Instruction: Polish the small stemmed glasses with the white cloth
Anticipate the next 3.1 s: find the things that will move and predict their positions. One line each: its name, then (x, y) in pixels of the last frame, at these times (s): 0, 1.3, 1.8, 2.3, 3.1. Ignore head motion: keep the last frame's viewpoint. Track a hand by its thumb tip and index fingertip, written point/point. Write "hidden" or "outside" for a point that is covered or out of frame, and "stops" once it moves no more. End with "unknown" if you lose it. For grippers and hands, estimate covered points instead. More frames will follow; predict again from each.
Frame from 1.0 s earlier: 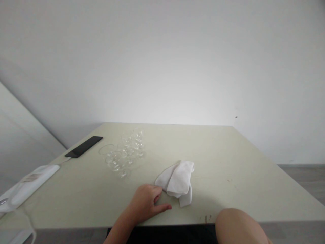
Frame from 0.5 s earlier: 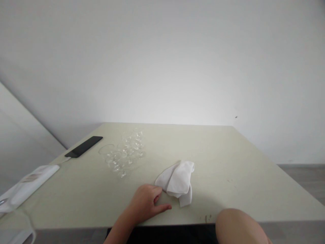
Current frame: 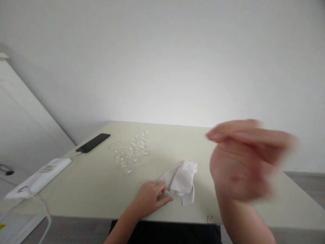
white cloth: (181, 180) (182, 166) (185, 159) (191, 166) (190, 156)
small clear stemmed glass: (123, 161) (124, 161) (130, 163) (180, 154) (171, 149)
left hand: (170, 199)/(163, 195) (135, 167)/(119, 165) (141, 168)/(134, 164) (187, 165)/(181, 156) (179, 154)/(174, 155)
right hand: (205, 142)/(193, 137) (192, 143)/(193, 152) (200, 140)/(196, 149) (195, 142)/(195, 149) (201, 139)/(185, 144)

